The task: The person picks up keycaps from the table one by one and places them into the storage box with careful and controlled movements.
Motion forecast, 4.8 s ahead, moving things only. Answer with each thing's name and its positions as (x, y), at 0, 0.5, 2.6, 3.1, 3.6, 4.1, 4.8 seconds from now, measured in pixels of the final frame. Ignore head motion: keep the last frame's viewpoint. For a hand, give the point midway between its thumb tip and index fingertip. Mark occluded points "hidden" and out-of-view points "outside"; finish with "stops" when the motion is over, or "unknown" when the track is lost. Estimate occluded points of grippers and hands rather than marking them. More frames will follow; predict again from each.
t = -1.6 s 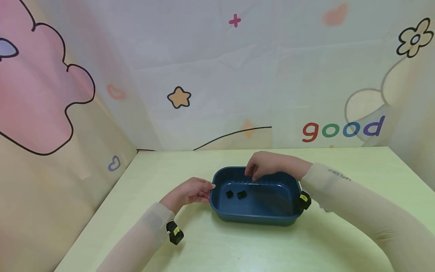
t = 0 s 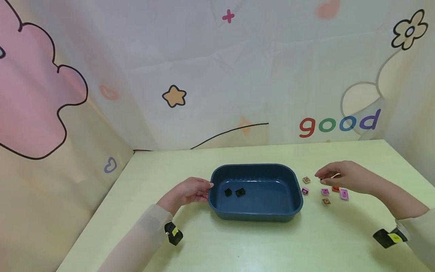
green keycap: (342, 183) (342, 183) hidden hidden (345, 176) (343, 168) (337, 160)
right hand: (314, 176) (338, 180) unknown

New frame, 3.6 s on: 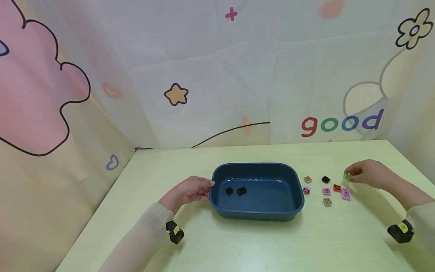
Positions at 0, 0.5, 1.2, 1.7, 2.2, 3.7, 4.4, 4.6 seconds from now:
green keycap: (347, 176) (345, 168) (339, 160) (329, 157) (317, 149) (272, 148) (251, 160) (245, 165)
right hand: (342, 173) (340, 166) (334, 160) (324, 158) (311, 151) (270, 149) (250, 159) (246, 164)

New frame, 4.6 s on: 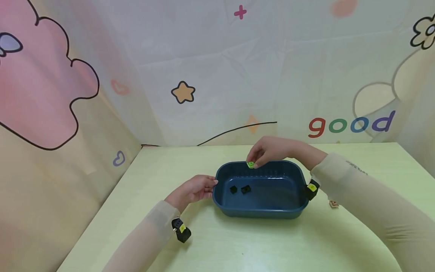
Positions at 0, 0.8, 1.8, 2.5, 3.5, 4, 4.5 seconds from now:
green keycap: (251, 165) (238, 176) (237, 196) (236, 202) stops
right hand: (251, 163) (239, 173) (237, 191) (237, 197) (238, 196) (240, 189) (248, 176)

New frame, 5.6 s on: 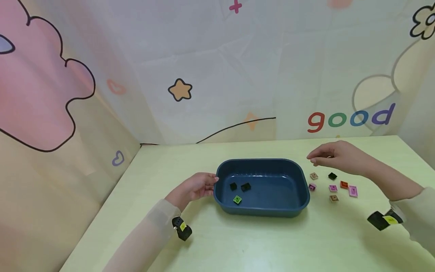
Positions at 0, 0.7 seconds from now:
right hand: (306, 160) (351, 180)

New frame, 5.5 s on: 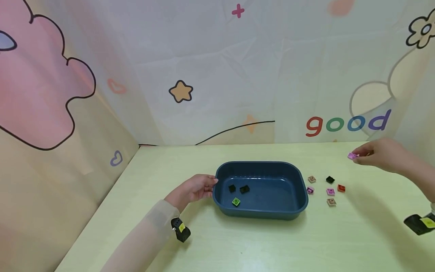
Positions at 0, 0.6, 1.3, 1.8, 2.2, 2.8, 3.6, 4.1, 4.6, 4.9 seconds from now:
wide pink keycap: hidden (336, 153) (317, 150) (301, 145) (281, 149) (261, 159) (244, 166) (241, 171) (239, 176) (239, 177)

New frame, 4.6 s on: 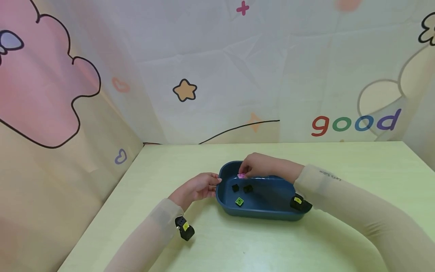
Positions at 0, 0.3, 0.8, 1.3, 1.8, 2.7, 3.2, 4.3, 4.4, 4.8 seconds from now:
right hand: (242, 173) (242, 175) (242, 177) (242, 179) (241, 180) (245, 170) (253, 163) (292, 165) (295, 166) (307, 173)

